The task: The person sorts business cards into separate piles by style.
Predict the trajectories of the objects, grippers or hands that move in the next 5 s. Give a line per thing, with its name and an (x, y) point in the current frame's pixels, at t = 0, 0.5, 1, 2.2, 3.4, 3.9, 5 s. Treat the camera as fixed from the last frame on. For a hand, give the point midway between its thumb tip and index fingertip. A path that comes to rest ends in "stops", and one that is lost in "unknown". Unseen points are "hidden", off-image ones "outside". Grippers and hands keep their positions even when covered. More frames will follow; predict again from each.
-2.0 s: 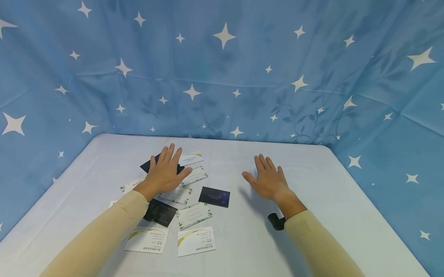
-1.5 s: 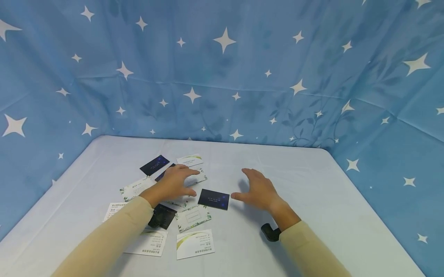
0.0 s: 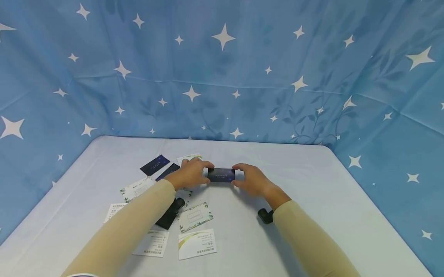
dark blue business card: (221, 175) (224, 165) stops
black business card with QR code: (165, 220) (165, 220) (165, 220) (165, 220) (157, 215) (158, 214) (192, 181)
left hand: (216, 175) (219, 165) (219, 164) (181, 194) (159, 213) (160, 212) (192, 180)
right hand: (235, 175) (237, 166) (237, 166) (205, 189) (176, 220) (176, 218) (205, 180)

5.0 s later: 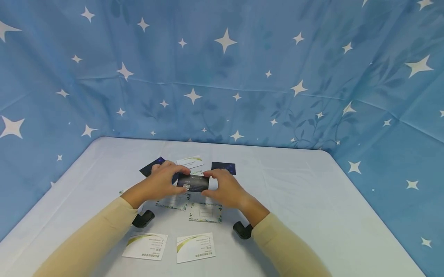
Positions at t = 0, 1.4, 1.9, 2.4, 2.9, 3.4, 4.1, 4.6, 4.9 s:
black business card with QR code: (193, 183) (225, 167) stops
left hand: (192, 182) (225, 168) (223, 167) (223, 167) (214, 165) (186, 171) (171, 177) (164, 177) (163, 177)
right hand: (206, 183) (235, 169) (234, 168) (233, 168) (224, 171) (202, 176) (194, 179) stops

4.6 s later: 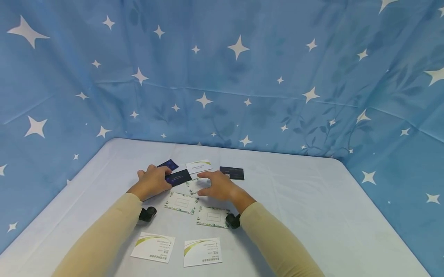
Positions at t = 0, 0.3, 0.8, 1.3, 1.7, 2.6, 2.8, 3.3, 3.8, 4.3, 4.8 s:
dark blue business card: (178, 178) (176, 178) (196, 180) (217, 174) (228, 170) (231, 171) (232, 171) (233, 171) (234, 172) stops
left hand: (173, 179) (173, 179) (191, 180) (209, 173) (221, 170) (225, 171) (225, 171) (226, 172) (226, 171) (209, 165) (172, 165)
right hand: (200, 184) (200, 183) (207, 180) (228, 174) (239, 171) (242, 173) (243, 173) (243, 172) (244, 173) (236, 171) (216, 172)

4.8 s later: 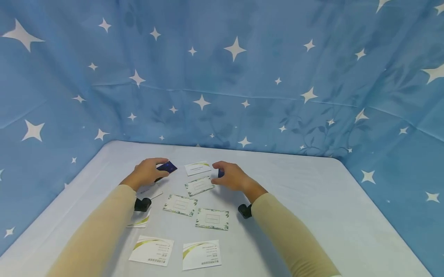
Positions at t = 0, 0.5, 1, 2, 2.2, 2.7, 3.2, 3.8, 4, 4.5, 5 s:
dark blue business card: (166, 168) (162, 170) (172, 169) (220, 180) (226, 180) (233, 180) (233, 180) (234, 179) (235, 181) stops
left hand: (171, 167) (159, 174) (169, 171) (211, 174) (217, 174) (225, 175) (225, 174) (224, 173) (224, 173) (199, 170) (191, 171)
right hand: (215, 173) (204, 176) (205, 176) (230, 174) (235, 174) (243, 175) (243, 175) (243, 175) (242, 175) (237, 174) (227, 176)

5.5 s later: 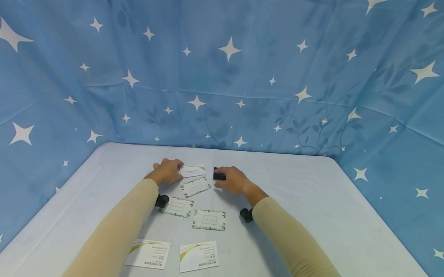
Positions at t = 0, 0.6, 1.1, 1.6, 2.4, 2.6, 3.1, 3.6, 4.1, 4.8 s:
white business card with yellow curve: (199, 256) (199, 256) (199, 256) (199, 256) (199, 256) (199, 256) (199, 256) (199, 256) (198, 254) (198, 229)
left hand: (186, 171) (187, 172) (190, 170) (190, 169) (190, 169) (188, 168) (187, 191) (189, 244) (190, 259) (190, 230)
right hand: (216, 179) (207, 183) (209, 175) (209, 170) (209, 169) (208, 170) (212, 200) (215, 246) (214, 255) (215, 229)

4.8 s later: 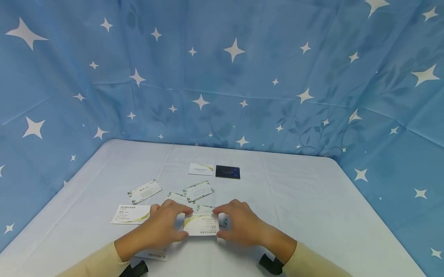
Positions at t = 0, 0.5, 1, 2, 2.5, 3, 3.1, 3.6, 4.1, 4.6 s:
white business card with yellow curve: (201, 224) (204, 185) (203, 169) stops
left hand: (194, 225) (197, 185) (198, 168) (196, 168) (195, 167) (182, 179) (180, 186) (158, 230) (149, 246) (150, 247)
right hand: (217, 225) (218, 185) (215, 170) (213, 168) (211, 169) (197, 183) (191, 191) (170, 227) (165, 250) (166, 249)

